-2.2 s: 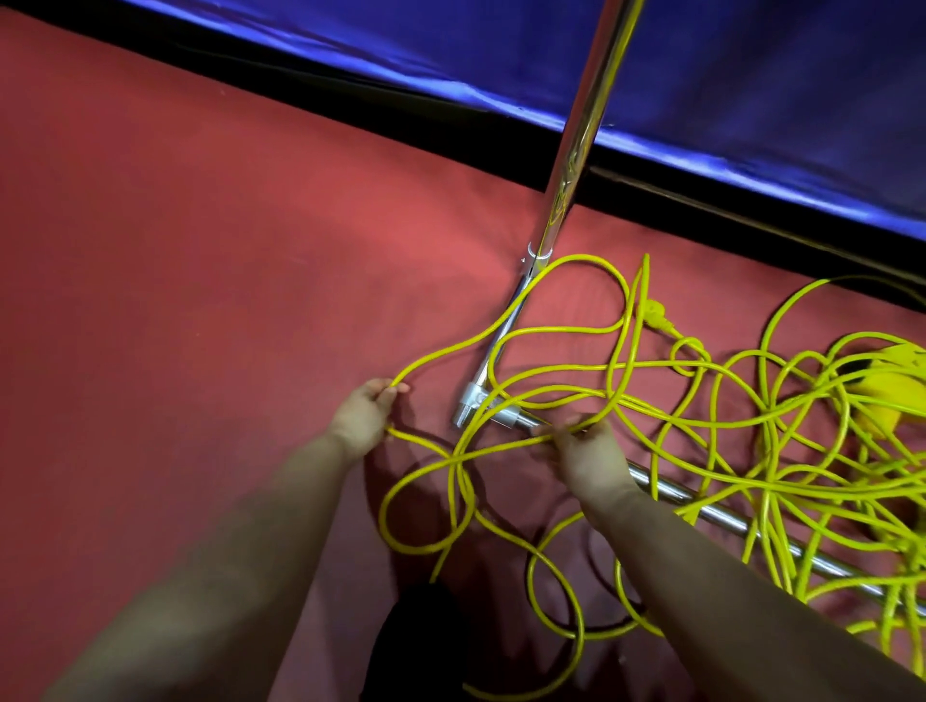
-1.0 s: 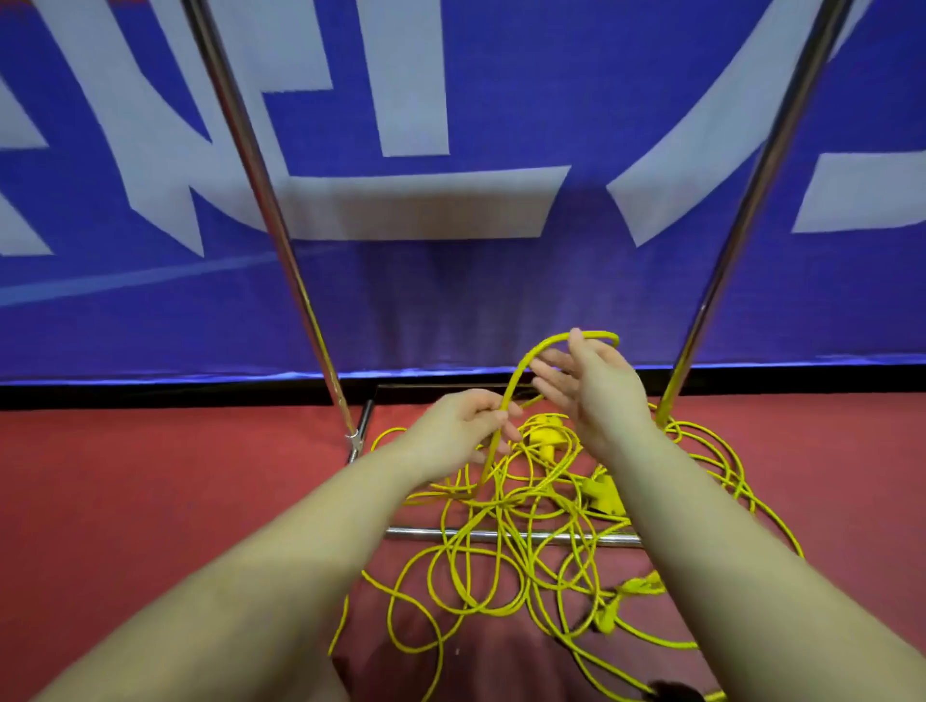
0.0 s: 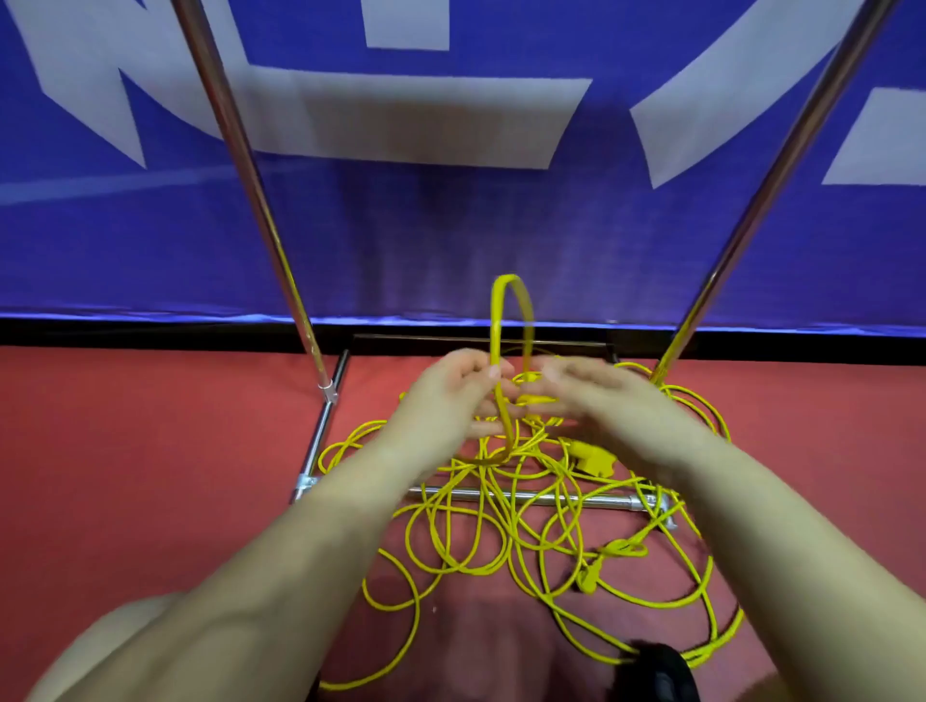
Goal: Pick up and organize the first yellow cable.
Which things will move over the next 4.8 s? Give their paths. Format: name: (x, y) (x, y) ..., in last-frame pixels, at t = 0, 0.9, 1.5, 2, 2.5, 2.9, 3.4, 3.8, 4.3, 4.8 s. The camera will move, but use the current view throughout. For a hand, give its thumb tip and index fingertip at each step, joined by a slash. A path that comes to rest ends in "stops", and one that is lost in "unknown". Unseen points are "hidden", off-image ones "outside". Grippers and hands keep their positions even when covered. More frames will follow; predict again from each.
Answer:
yellow extension cable with plug: (506, 441) (487, 460) (501, 453) (500, 452) (499, 460) (514, 446) (503, 448) (508, 444) (498, 454) (528, 448)
left hand: (497, 365)/(514, 370) (465, 362)/(477, 353) (503, 421)/(519, 434) (462, 351)/(479, 342) (492, 396)/(505, 390) (495, 387)/(517, 381) (493, 373)/(504, 382) (509, 468)/(501, 442) (466, 361)/(486, 374) (528, 470)/(529, 439)
right hand: (534, 370)/(518, 362) (477, 475)/(462, 467) (585, 326)/(569, 325) (480, 455)/(471, 467) (528, 388)/(513, 397) (538, 385)/(531, 389) (477, 478)/(472, 446) (553, 370)/(539, 374) (481, 472)/(478, 457) (569, 342)/(551, 338)

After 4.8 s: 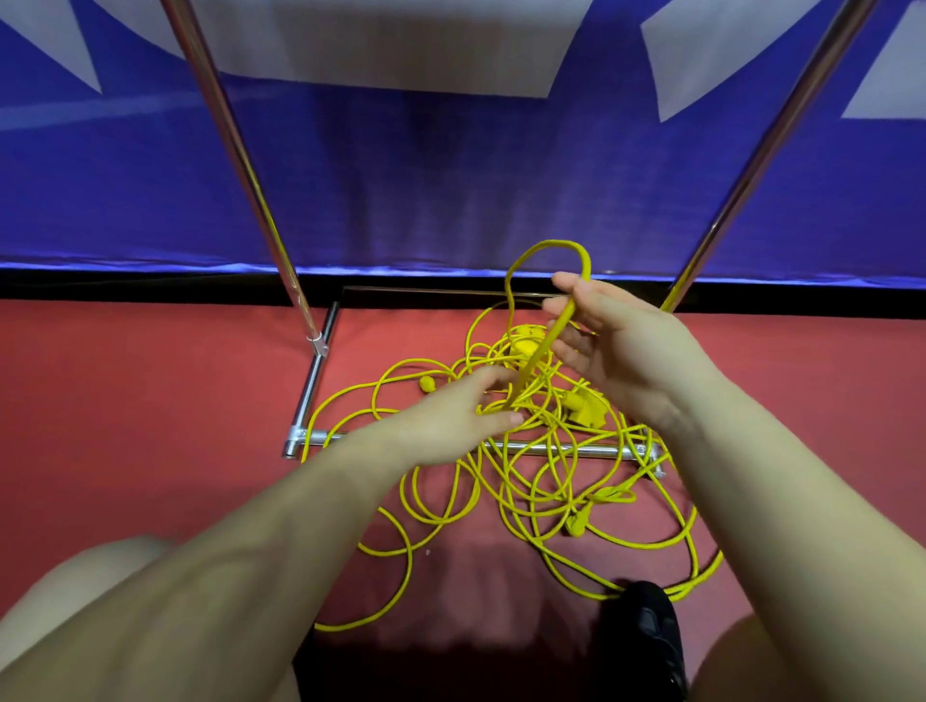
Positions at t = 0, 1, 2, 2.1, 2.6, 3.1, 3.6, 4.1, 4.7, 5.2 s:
yellow extension cable with plug: (521, 391) (521, 400) (517, 414) (516, 409) (539, 414) (537, 388) (531, 380) (516, 391) (522, 370) (516, 398)
left hand: (520, 415)/(523, 385) (524, 381)/(539, 423) (507, 349)/(526, 365) (481, 315)/(506, 323) (534, 363)/(547, 377) (531, 375)/(537, 360) (528, 358)/(528, 351) (479, 295)/(499, 377) (458, 275)/(526, 356) (465, 291)/(482, 370)
right hand: (567, 280)/(548, 275) (615, 277)/(602, 286) (548, 310)/(531, 324) (503, 368)/(498, 397) (544, 318)/(542, 331) (547, 345)/(548, 331) (550, 343)/(541, 319) (521, 348)/(542, 340) (530, 329)/(541, 348) (526, 337)/(526, 375)

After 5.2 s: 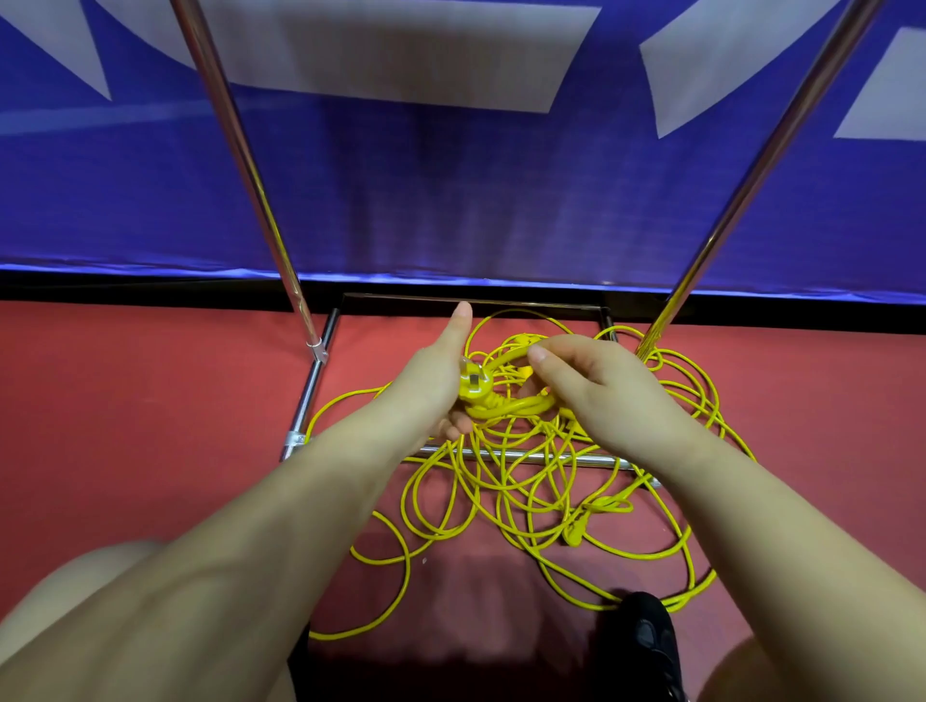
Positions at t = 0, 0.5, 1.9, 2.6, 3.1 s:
yellow extension cable with plug: (517, 405) (539, 386) (504, 398) (497, 412) (504, 402)
left hand: (467, 299)/(483, 377) (516, 354)/(534, 366) (450, 312)/(450, 325) (492, 343)/(511, 362) (461, 290)/(469, 321)
right hand: (527, 345)/(527, 383) (566, 318)/(563, 358) (564, 353)/(564, 384) (521, 386)/(518, 376) (508, 384)/(520, 410)

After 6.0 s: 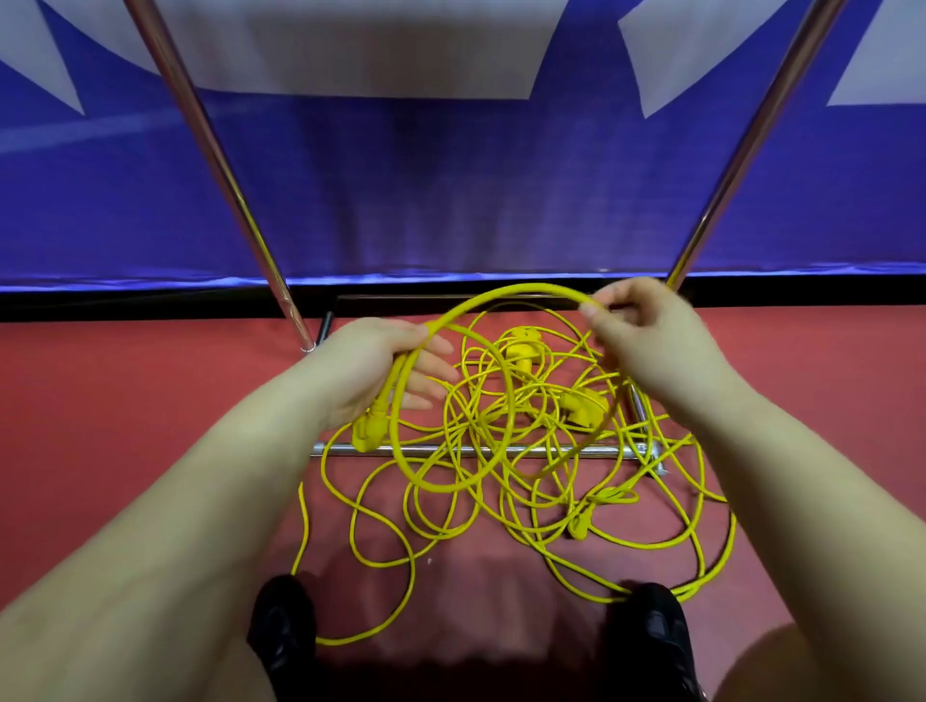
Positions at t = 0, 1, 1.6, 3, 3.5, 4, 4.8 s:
yellow extension cable with plug: (477, 398) (486, 430) (487, 414) (478, 389) (490, 417) (494, 429) (502, 447)
right hand: (577, 305)/(587, 309) (518, 371)/(520, 375) (520, 405)/(544, 422) (590, 279)/(599, 285) (519, 389)/(542, 397) (566, 329)/(568, 340) (504, 371)/(524, 369)

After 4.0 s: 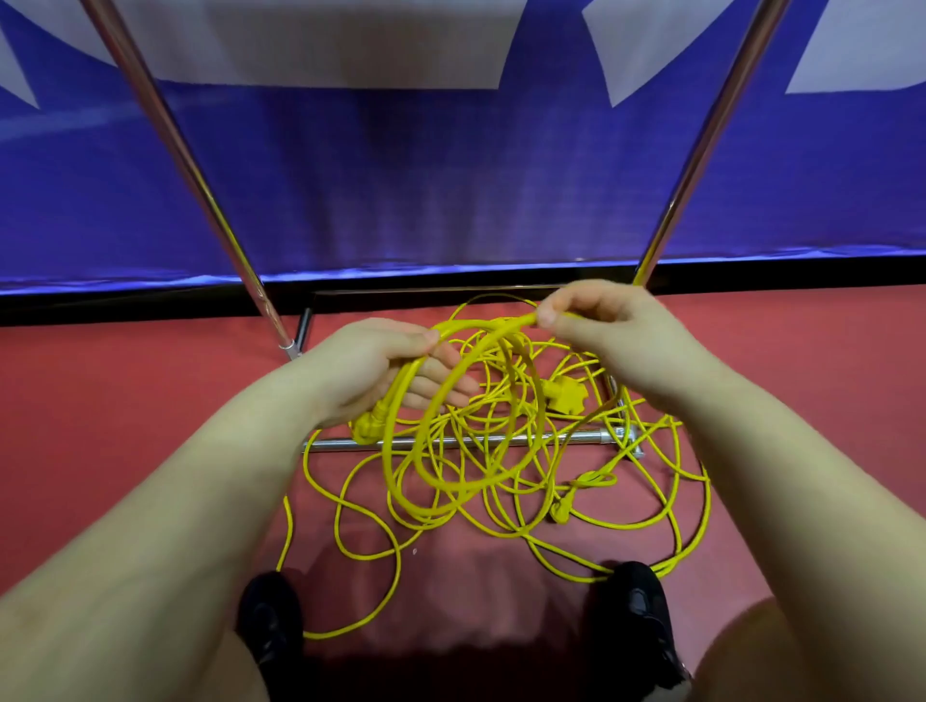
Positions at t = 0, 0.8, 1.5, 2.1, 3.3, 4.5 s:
yellow extension cable with plug: (466, 412) (474, 429) (456, 404) (445, 399) (440, 377) (454, 410)
left hand: (439, 336)/(452, 354) (479, 353)/(493, 380) (433, 321)/(447, 348) (434, 314)/(436, 343) (455, 340)/(467, 346) (473, 357)/(499, 367)
right hand: (533, 312)/(535, 323) (473, 355)/(493, 353) (529, 305)/(534, 313) (495, 362)/(532, 391) (527, 275)/(517, 297) (493, 324)/(519, 368)

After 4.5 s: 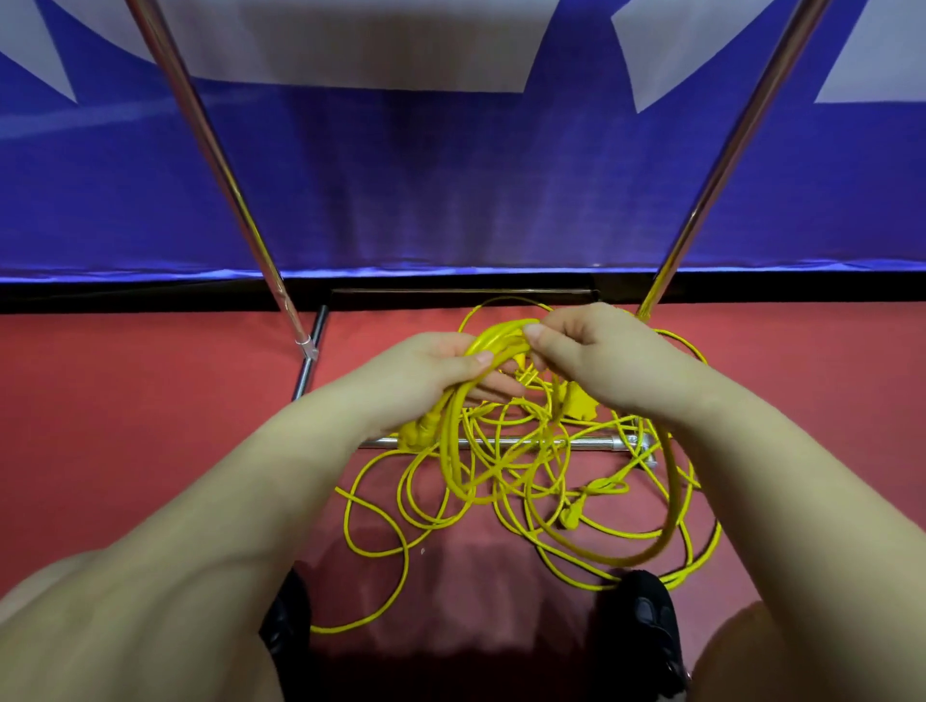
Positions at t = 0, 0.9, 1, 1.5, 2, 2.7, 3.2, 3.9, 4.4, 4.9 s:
yellow extension cable with plug: (475, 410) (478, 406) (475, 407) (475, 430) (446, 374) (424, 360) (464, 361) (405, 357) (429, 350) (475, 382)
left hand: (495, 357)/(521, 368) (483, 359)/(505, 376) (490, 360)/(510, 377) (500, 376)/(515, 397) (431, 293)/(442, 310) (438, 309)/(443, 330) (483, 337)/(493, 343) (407, 300)/(419, 309) (443, 311)/(450, 318) (489, 327)/(496, 342)
right hand: (517, 325)/(542, 370) (526, 314)/(542, 348) (512, 331)/(532, 362) (498, 360)/(523, 382) (540, 400)/(558, 405) (518, 313)/(514, 318) (550, 262)/(527, 283) (534, 335)/(549, 348) (490, 368)/(518, 374) (542, 293)/(550, 342)

